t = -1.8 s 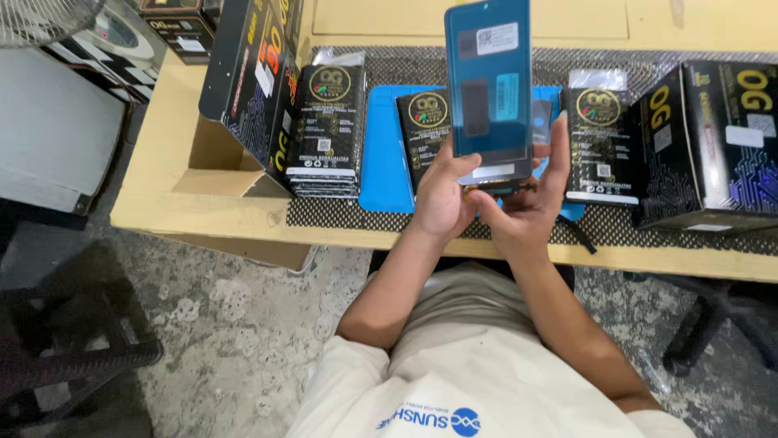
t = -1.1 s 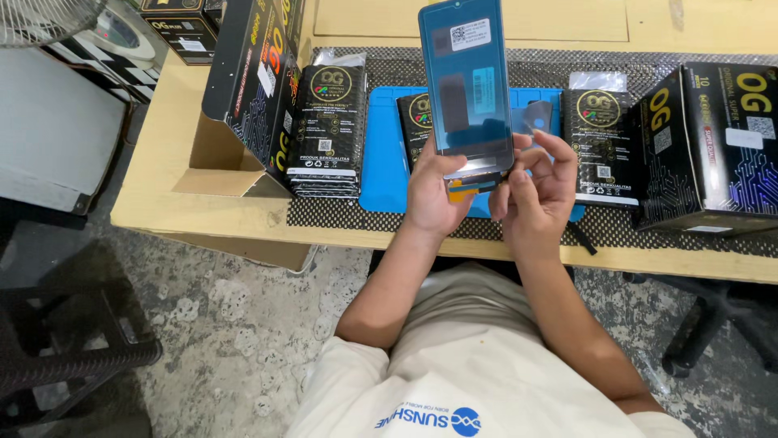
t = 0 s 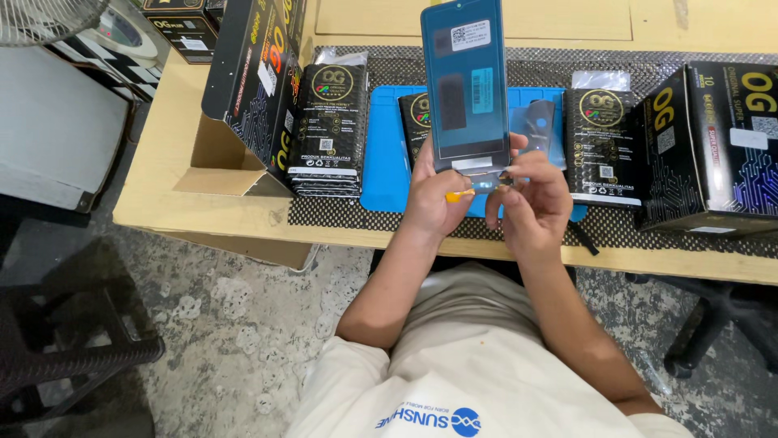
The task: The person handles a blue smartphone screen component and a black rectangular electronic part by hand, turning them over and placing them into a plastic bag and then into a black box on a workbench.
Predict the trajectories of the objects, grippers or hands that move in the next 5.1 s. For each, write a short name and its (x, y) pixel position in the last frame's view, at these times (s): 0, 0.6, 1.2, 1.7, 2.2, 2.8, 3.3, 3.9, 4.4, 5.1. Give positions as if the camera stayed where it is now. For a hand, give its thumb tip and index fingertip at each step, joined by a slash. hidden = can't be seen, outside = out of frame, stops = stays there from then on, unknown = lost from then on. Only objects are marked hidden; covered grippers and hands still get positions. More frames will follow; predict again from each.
smartphone screen with blue film back and black front: (467, 88) (494, 93) (495, 94) (499, 96) (499, 98) (494, 96) (517, 126) (528, 131) (532, 130) (509, 145)
left hand: (476, 192)/(480, 125) (512, 209)/(499, 139) (499, 180)/(489, 133) (499, 184)/(490, 137) (491, 177)/(491, 130) (505, 161)/(491, 104) (510, 161)/(520, 141) (504, 158)/(536, 148) (516, 179)/(537, 147) (493, 177)/(511, 128)
right hand: (512, 192)/(515, 171) (534, 185)/(540, 176) (543, 191)/(543, 179) (545, 196)/(546, 183) (538, 192)/(538, 182) (515, 188)/(567, 147) (497, 201)/(547, 120) (507, 219)/(558, 124) (528, 221)/(576, 119) (505, 216)/(562, 144)

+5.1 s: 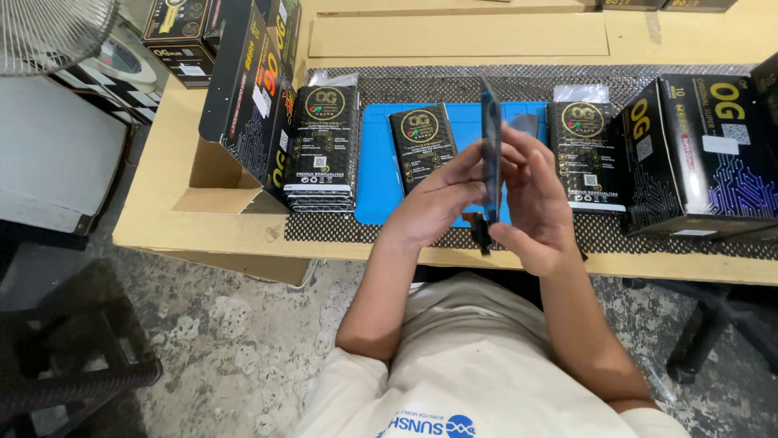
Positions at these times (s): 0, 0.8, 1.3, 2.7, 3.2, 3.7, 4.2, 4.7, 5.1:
smartphone screen with blue film back and black front: (491, 158) (504, 175) (511, 156) (490, 140) (502, 142) (483, 176) (477, 173) (472, 186) (485, 166)
left hand: (479, 189)/(494, 141) (489, 191)/(507, 133) (485, 183)/(496, 141) (499, 225)/(506, 187) (505, 234)/(508, 225) (487, 213)/(493, 206) (490, 219)/(493, 217) (479, 215)/(486, 219) (484, 194)/(490, 190)
right hand: (490, 225)/(536, 156) (515, 173)/(521, 135) (555, 130)/(568, 80) (498, 181)/(480, 131) (490, 186)/(489, 118) (477, 204)/(486, 128) (479, 196)/(465, 133) (479, 205)/(472, 140) (489, 186)/(506, 109)

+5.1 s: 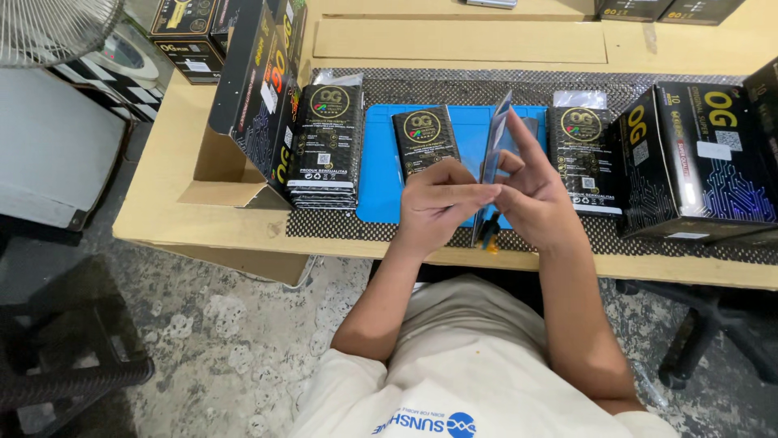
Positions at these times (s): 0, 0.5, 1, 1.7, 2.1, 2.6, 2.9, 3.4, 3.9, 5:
smartphone screen with blue film back and black front: (491, 167) (478, 159) (480, 147) (480, 144) (455, 141) (419, 133) (420, 134) (432, 134) (480, 171) (482, 176)
left hand: (491, 194)/(497, 189) (456, 187)/(447, 151) (465, 204)/(455, 159) (475, 225)/(453, 159) (458, 201)/(430, 145) (443, 189)/(405, 141) (442, 189)/(404, 138) (443, 195)/(411, 145) (477, 230)/(438, 142) (499, 237)/(458, 144)
right hand: (493, 188)/(511, 112) (489, 183)/(503, 132) (493, 175)/(515, 126) (493, 171)/(507, 135) (479, 179)/(477, 160) (461, 191)/(449, 176) (455, 191)/(442, 174) (464, 190)/(457, 170) (514, 179)/(503, 147) (533, 188)/(527, 147)

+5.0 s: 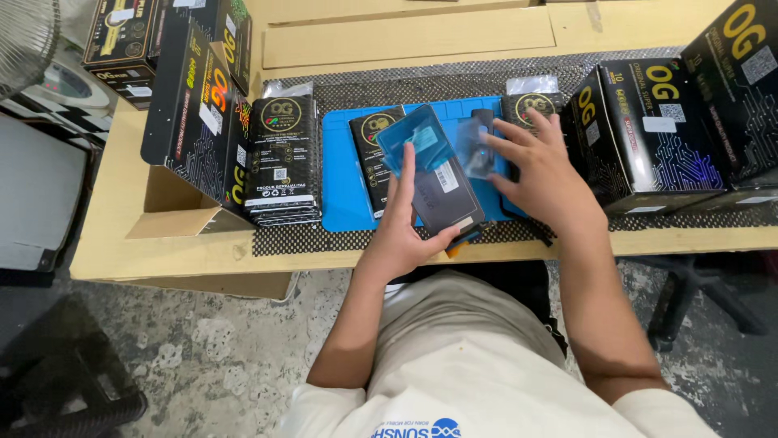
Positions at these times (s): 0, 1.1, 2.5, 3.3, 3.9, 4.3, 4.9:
smartphone screen with blue film back and black front: (435, 174) (422, 170) (401, 165) (418, 169) (425, 170) (413, 167) (419, 149)
black handheld barcode scanner: (481, 140) (485, 121) (490, 206) (500, 124) (489, 134) stops
left hand: (460, 233)/(407, 144) (457, 229)/(400, 139) (439, 203)/(367, 146) (456, 225)/(386, 143) (455, 229)/(432, 166) (426, 215)/(415, 165) (465, 255)/(421, 155)
right hand: (493, 178)/(481, 138) (485, 134)/(476, 105) (500, 214)/(517, 184) (508, 138)/(507, 109) (493, 163)/(487, 126) (535, 178)/(509, 158) (446, 223)/(460, 175)

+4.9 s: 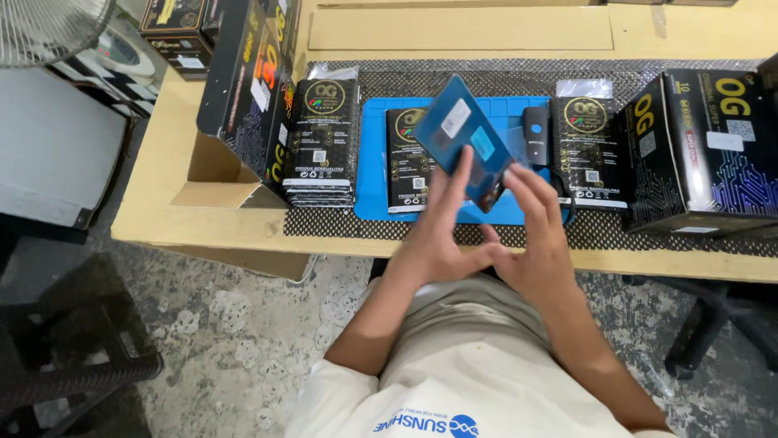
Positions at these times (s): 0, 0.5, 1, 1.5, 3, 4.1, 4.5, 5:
smartphone screen with blue film back and black front: (468, 144) (610, 156) (627, 153) (693, 133) (611, 82) (519, 110) (514, 101) (519, 114)
clear plastic bag: (508, 148) (508, 148) (497, 164) (499, 127) (501, 226) (496, 205) (502, 200) (508, 203)
left hand: (504, 257)/(469, 150) (556, 243)/(576, 161) (476, 150)/(476, 130) (489, 105)/(473, 116) (492, 203)/(492, 199) (492, 178)/(488, 153) (487, 166)/(482, 146) (496, 180)/(492, 157)
right hand: (485, 222)/(509, 174) (578, 201)/(590, 182) (582, 195)/(611, 162) (621, 185)/(676, 138) (601, 140)/(602, 116) (517, 146)/(513, 124) (517, 147)/(519, 122) (548, 127)/(537, 114)

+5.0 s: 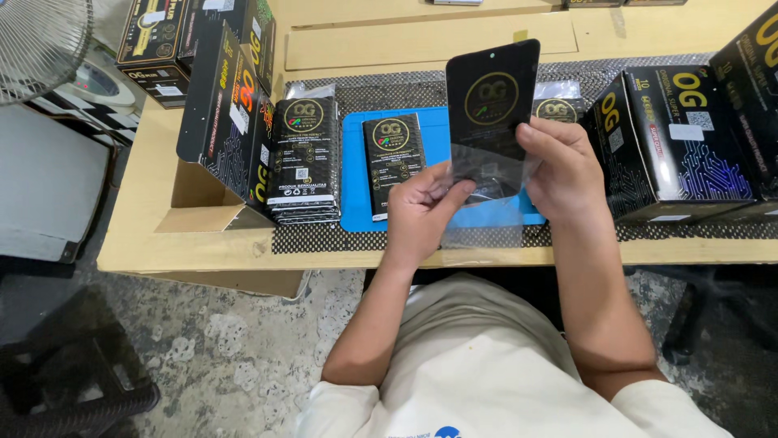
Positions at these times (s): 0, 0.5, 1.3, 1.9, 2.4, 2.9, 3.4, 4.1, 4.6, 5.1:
smartphone screen with blue film back and black front: (491, 119) (486, 126) (496, 140) (515, 104) (531, 83) (489, 126) (477, 156) (494, 129) (470, 169) (471, 193)
clear plastic bag: (484, 207) (483, 208) (486, 212) (483, 202) (492, 203) (484, 162) (477, 148) (504, 117) (478, 158) (476, 187)
left hand: (474, 185)/(469, 163) (473, 188)/(469, 166) (472, 197)/(472, 169) (466, 176)/(467, 157) (466, 161)/(478, 138) (457, 119)/(461, 102) (445, 99)/(452, 82) (417, 138)/(430, 134) (409, 139)/(411, 109) (399, 166)/(406, 156)
right hand: (520, 130)/(508, 118) (515, 124)/(506, 104) (543, 87)/(513, 81) (550, 49)/(539, 52) (570, 34)/(559, 19) (519, 77)/(506, 77) (501, 102)/(504, 28) (564, 103)/(566, 76) (544, 139)/(529, 129) (550, 162)/(536, 151)

